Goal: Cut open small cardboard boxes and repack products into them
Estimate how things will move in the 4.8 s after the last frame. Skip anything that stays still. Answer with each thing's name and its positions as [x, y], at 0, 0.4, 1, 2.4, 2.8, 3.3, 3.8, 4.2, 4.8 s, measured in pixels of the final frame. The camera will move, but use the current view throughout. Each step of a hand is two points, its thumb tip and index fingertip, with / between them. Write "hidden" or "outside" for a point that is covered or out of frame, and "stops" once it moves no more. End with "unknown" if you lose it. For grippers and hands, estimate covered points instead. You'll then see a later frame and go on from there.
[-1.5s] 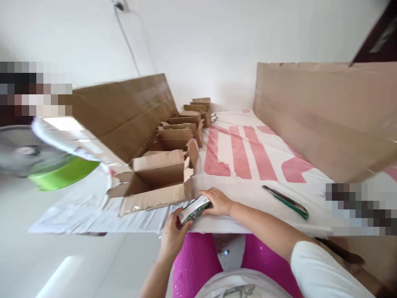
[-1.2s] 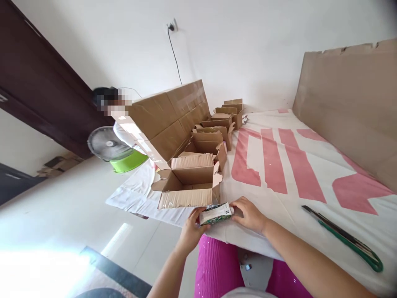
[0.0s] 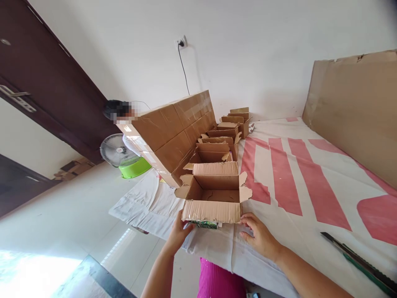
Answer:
left hand: [194, 222]/[190, 209] [173, 217]/[171, 213] [200, 188]/[198, 184] [210, 201]/[209, 182] [200, 203]/[202, 183] [197, 201]/[198, 192] [197, 201]/[199, 199] [199, 201]/[201, 199] [215, 202]/[218, 189]
right hand: [243, 234]/[239, 226] [244, 234]/[241, 229] [245, 234]/[242, 234] stops

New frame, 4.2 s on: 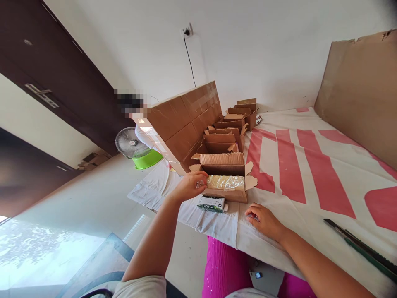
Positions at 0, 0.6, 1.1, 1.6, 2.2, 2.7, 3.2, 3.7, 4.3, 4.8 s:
left hand: [206, 186]/[208, 185] [221, 187]/[224, 176] [222, 188]/[223, 176] [220, 183]/[223, 175] [219, 178]/[222, 177] [211, 168]/[215, 162] [210, 174]/[210, 170] [209, 172]/[205, 169] [209, 175]/[204, 171] [210, 176]/[205, 172]
right hand: [249, 219]/[247, 219] [248, 217]/[247, 218] [232, 187]/[227, 182] [231, 177]/[231, 180] [229, 175]/[228, 177] [225, 179]/[227, 179] [234, 180]/[232, 178] [232, 177]/[232, 178] [217, 175]/[209, 173] [215, 175]/[212, 176]

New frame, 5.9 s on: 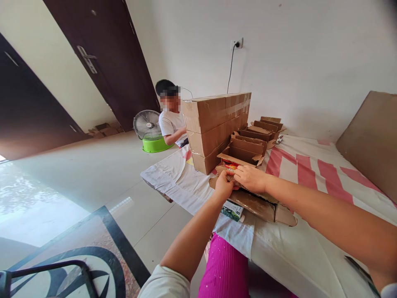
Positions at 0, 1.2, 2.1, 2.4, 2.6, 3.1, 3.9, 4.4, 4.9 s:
open cardboard box with tabbed flaps: [249, 199] [256, 202] [257, 201] [257, 202] [258, 203] [262, 203] stops
left hand: [237, 181]/[233, 175] [245, 185]/[237, 177] [249, 186]/[240, 179] [250, 186]/[240, 179] [250, 187]/[240, 180] [250, 188]/[248, 186] [255, 186]/[260, 187] [259, 190]/[263, 187] [263, 187]/[266, 190]
right hand: [236, 182]/[237, 180] [248, 187]/[247, 188] [263, 193]/[264, 196] [264, 194]/[265, 197] [266, 197]/[267, 200] [268, 188]/[260, 187] [273, 195]/[271, 190] [274, 193]/[271, 190] [276, 192]/[273, 190]

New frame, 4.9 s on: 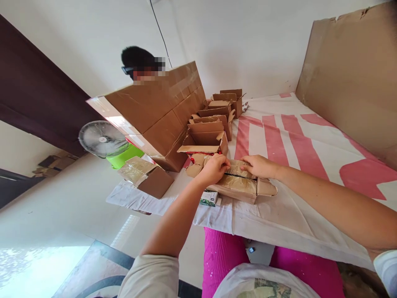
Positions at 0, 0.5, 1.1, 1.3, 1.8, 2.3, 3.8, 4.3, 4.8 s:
small green and white carton: [208, 199] [208, 199] [208, 199] [208, 199] [208, 199] [208, 199] [208, 199] [206, 199] [206, 188]
open cardboard box with tabbed flaps: [231, 180] [231, 181] [232, 180] [232, 180] [230, 182] [197, 174] [197, 174] [197, 174] [198, 165]
left hand: [226, 167]/[229, 169] [228, 166]/[232, 171] [215, 167]/[217, 166] [218, 167]/[217, 166] [216, 156]/[219, 149] [187, 169]/[190, 169] [179, 183]/[177, 182] [205, 205]/[206, 195] [203, 193]/[206, 185]
right hand: [240, 167]/[239, 165] [242, 166]/[241, 165] [243, 166]/[241, 164] [243, 166]/[241, 161] [225, 169]/[226, 171] [280, 193]/[274, 180] [229, 182]/[234, 183] [231, 185]/[232, 184] [230, 187]/[230, 184]

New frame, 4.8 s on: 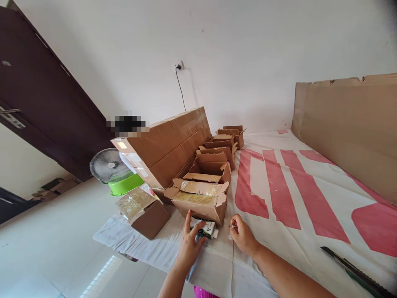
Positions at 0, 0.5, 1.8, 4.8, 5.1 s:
small green and white carton: [205, 229] [210, 212] [209, 201] stops
open cardboard box with tabbed flaps: [198, 201] [204, 187] [204, 183] stops
open cardboard box with red print: [208, 171] [212, 163] [213, 157] stops
open brown cardboard box: [218, 151] [219, 148] [222, 144] stops
tape-sealed small cardboard box: [143, 213] [143, 213] [139, 218] [279, 276] [279, 277]
left hand: [202, 235]/[205, 224] [209, 218]/[210, 207] [157, 209]/[144, 204] [248, 297]/[242, 263] outside/[237, 261]

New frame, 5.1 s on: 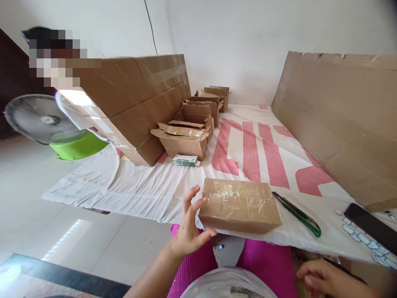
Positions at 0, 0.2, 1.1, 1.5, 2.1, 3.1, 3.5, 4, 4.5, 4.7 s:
green utility knife: [298, 214] [295, 211] [201, 199] [206, 194] [224, 192] [247, 194] [257, 195] [260, 196] [285, 194] [278, 180]
left hand: [215, 230]/[208, 199] [218, 223]/[218, 209] [217, 224]/[217, 212] [217, 223]/[217, 212] [216, 223]/[217, 212] stops

